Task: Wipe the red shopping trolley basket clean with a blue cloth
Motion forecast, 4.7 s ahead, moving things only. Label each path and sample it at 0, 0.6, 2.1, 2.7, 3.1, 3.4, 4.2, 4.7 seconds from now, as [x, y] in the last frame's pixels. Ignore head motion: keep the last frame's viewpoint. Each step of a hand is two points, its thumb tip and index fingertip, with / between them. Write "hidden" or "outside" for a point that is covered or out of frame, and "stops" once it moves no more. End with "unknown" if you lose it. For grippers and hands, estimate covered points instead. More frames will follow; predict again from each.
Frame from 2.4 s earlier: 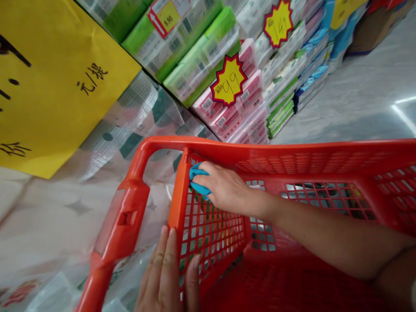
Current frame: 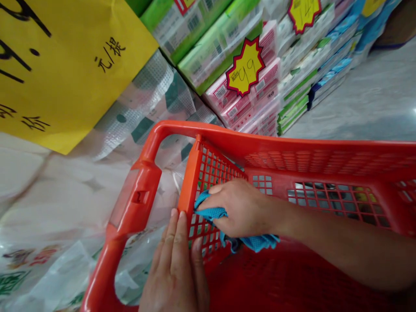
blue cloth: [214, 214] [215, 219] [215, 252] [215, 269] [243, 259] [213, 247] [208, 254] [214, 203]
red shopping trolley: [276, 221] [271, 221] [257, 222] [253, 223] [252, 223] [256, 222] [259, 225] [259, 219]
left hand: [197, 252]/[187, 215] [192, 255]/[182, 219] [179, 249]/[181, 221] [181, 250]/[183, 224] [180, 248]/[183, 225] [179, 247]/[182, 224] [183, 247]/[185, 222] [185, 244]/[184, 223]
right hand: [212, 217]/[208, 217] [216, 225]/[217, 228] [217, 258]/[210, 261] [217, 277]/[210, 277] [238, 257]/[207, 279] [212, 244]/[202, 233] [207, 256]/[201, 248] [217, 209]/[211, 194]

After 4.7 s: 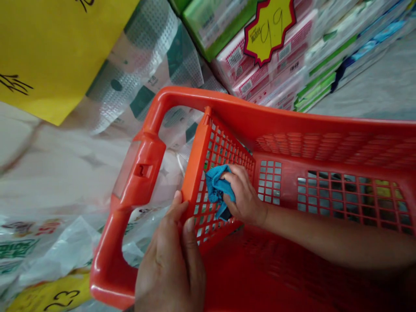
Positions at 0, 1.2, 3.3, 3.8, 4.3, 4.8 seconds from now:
blue cloth: [219, 187] [221, 175] [233, 169] [233, 174] [222, 197] [227, 189]
red shopping trolley: [272, 208] [270, 204] hidden hidden [272, 197] [271, 199]
right hand: [222, 193]/[216, 178] [225, 178]/[220, 166] [234, 176]/[231, 163] [232, 176]/[230, 164] [226, 198]/[222, 182] [228, 200]/[224, 187]

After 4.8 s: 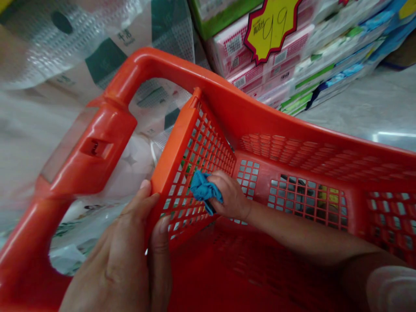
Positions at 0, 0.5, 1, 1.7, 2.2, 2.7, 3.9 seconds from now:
blue cloth: [204, 189] [207, 196] [200, 212] [217, 180] [210, 187] [226, 170] [230, 164]
right hand: [204, 201]/[201, 187] [202, 212]/[207, 200] [198, 225]/[205, 210] [209, 185]/[217, 182] [203, 188]/[212, 186] [214, 160]/[215, 159] [221, 153]/[225, 153]

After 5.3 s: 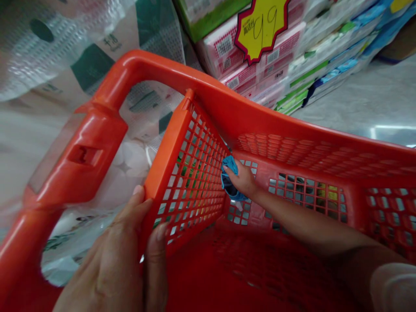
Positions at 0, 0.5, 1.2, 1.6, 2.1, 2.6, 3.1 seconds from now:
blue cloth: [230, 178] [227, 189] [219, 216] [211, 232] [224, 220] [215, 238] outside
red shopping trolley: [247, 202] [250, 210] [265, 219] [269, 225] [272, 228] [276, 246] hidden
left hand: [161, 238]/[149, 202] [153, 243]/[146, 206] [154, 233]/[157, 206] [151, 230]/[153, 205] [152, 229]/[155, 207] [150, 237]/[159, 212] unknown
right hand: [223, 166]/[226, 168] [220, 191]/[224, 187] [222, 226]/[219, 215] [204, 237]/[203, 226] [224, 227]/[219, 219] [210, 239]/[206, 234] outside

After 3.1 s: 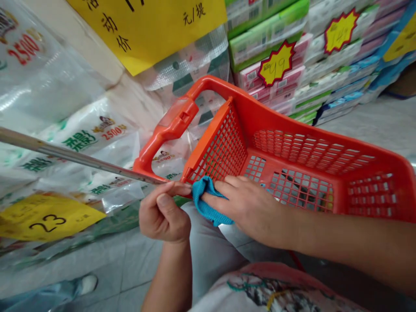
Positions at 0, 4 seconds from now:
blue cloth: [208, 199] [271, 172]
red shopping trolley: [266, 166] [263, 131]
left hand: [162, 196]/[173, 186] [230, 185]/[216, 171]
right hand: [221, 208]/[206, 201] [273, 172]/[279, 161]

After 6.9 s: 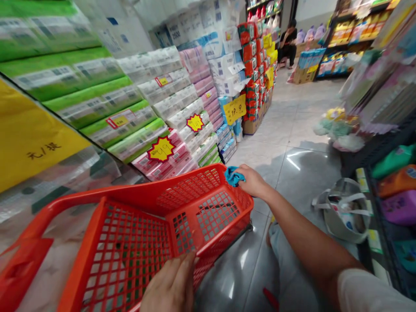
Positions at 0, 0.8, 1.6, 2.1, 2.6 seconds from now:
blue cloth: [233, 177] [209, 219] outside [193, 234] [172, 270]
red shopping trolley: [166, 230] [151, 251] [153, 248] hidden hidden
left hand: [186, 271]/[192, 257] outside outside unknown
right hand: [241, 182]/[232, 180] [219, 228]/[209, 224] outside [207, 242]/[192, 226] [191, 276]/[170, 257]

